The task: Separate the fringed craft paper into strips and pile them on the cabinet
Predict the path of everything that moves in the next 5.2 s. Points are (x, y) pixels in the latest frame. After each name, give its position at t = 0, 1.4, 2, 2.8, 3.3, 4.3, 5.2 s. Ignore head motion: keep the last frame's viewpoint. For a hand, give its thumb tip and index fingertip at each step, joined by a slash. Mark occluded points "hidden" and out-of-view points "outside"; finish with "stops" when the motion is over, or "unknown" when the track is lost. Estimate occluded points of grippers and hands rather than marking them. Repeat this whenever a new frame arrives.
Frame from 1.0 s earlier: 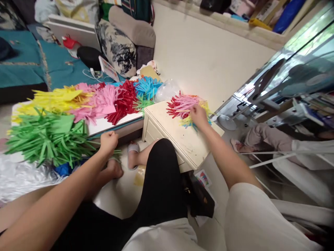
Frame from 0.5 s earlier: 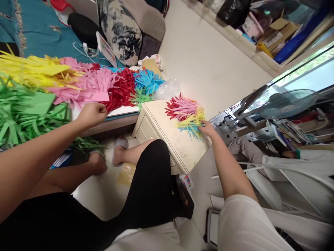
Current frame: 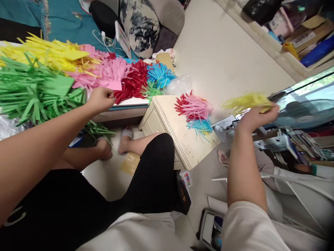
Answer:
yellow fringed paper sheet: (252, 102) (91, 129) (89, 128) (94, 131) (94, 130) (97, 131) (97, 134)
left hand: (111, 101)/(107, 101) (95, 113)/(92, 113) (92, 116)/(88, 116) (96, 123)/(88, 122) (96, 122)/(88, 121) (98, 122)/(91, 122) (97, 123)/(92, 123)
right hand: (264, 107)/(258, 106) (156, 129)/(151, 129) (151, 151)/(151, 149) (142, 141)/(146, 136) (140, 139)/(147, 142) (137, 140)/(138, 143) (143, 127)/(138, 130)

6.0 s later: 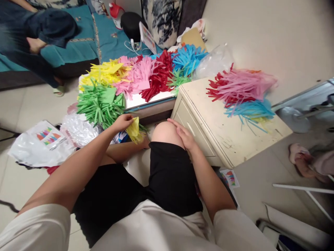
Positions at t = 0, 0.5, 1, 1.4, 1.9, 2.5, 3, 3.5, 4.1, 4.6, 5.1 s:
yellow fringed paper sheet: (134, 130) (132, 129) (132, 129) (143, 120) (159, 118) (164, 118) (166, 118) (167, 118) (168, 119) (162, 120) (153, 119)
left hand: (136, 121)/(133, 122) (132, 122)/(130, 122) (135, 121)/(131, 122) (143, 119)/(145, 120) (169, 134)/(162, 127) (172, 138)/(167, 127) (174, 138)/(169, 128) (174, 137)/(169, 127) (176, 136)/(170, 127) (170, 125)/(167, 127) (151, 111)/(154, 113)
right hand: (174, 126)/(164, 122) (175, 136)/(179, 140) (178, 128)/(180, 133) (171, 124)/(163, 127) (175, 127)/(162, 123) (177, 131)/(170, 121) (179, 132)/(178, 127) (179, 132)/(178, 128) (180, 131)/(178, 128) (185, 154)/(191, 155) (181, 155)/(189, 154)

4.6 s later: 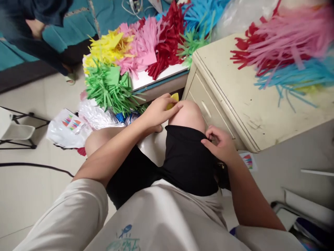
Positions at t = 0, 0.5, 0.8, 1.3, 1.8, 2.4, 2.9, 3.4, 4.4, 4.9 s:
yellow fringed paper sheet: (173, 100) (163, 100) (163, 101) (153, 91) (157, 81) (165, 94) (177, 91) (169, 97) (237, 90) (243, 99)
left hand: (182, 104)/(179, 108) (160, 90)/(163, 93) (159, 90)/(163, 93) (145, 79)/(151, 77) (148, 78)/(154, 76) (157, 88)/(161, 85) (174, 85)/(178, 86) (165, 93)/(168, 93) (235, 70)/(245, 64) (247, 75)/(256, 67)
right hand: (200, 137)/(207, 139) (196, 139)/(205, 137) (190, 97)/(192, 100) (220, 80)/(225, 84) (219, 88)/(228, 92) (217, 88)/(224, 92) (215, 83)/(220, 90) (215, 81)/(221, 89) (242, 68)/(231, 71) (297, 66)/(261, 71)

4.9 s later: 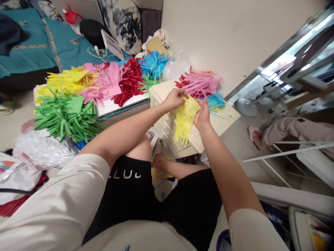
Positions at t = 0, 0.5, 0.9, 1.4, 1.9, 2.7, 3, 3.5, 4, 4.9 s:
yellow fringed paper sheet: (186, 116) (185, 117) (179, 123) (179, 126) (179, 127) (187, 111) (188, 119) (195, 125) (192, 120) (194, 124)
left hand: (184, 101)/(187, 97) (186, 106)/(184, 97) (184, 107)/(181, 101) (186, 114)/(189, 106) (187, 119)/(192, 107) (190, 100)/(189, 99) (178, 110)/(179, 106) (189, 121)/(198, 117) (184, 117)/(179, 115) (180, 127)/(186, 119)
right hand: (202, 98)/(191, 99) (193, 103)/(197, 103) (181, 110)/(187, 112) (186, 105)/(188, 113) (183, 107)/(189, 114) (191, 104)/(194, 105) (196, 109)/(202, 114) (198, 111)/(201, 114) (198, 115)/(202, 117) unknown

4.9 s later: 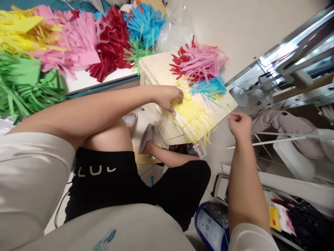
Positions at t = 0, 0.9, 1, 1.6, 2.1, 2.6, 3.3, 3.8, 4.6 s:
left hand: (174, 114)/(182, 105) (183, 112)/(189, 110) (181, 118)/(185, 114) (178, 116)/(173, 110) (165, 72)/(162, 74) (182, 124)/(184, 118) (184, 102)/(184, 103) (180, 103)/(184, 97) (179, 103)/(184, 105)

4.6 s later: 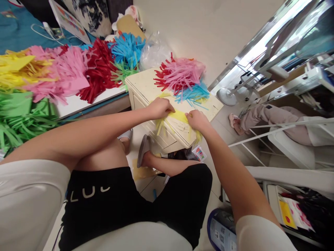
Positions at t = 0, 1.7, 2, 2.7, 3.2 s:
yellow fringed paper sheet: (180, 116) (177, 123) (176, 120) (177, 119) (175, 117)
left hand: (168, 111)/(173, 112) (166, 122)/(171, 124) (167, 117)/(170, 118) (169, 114)/(168, 114) (165, 110)/(163, 109)
right hand: (186, 114)/(188, 120) (180, 129)/(179, 128) (183, 126)/(180, 129) (186, 120)/(186, 123) (186, 120)/(187, 122)

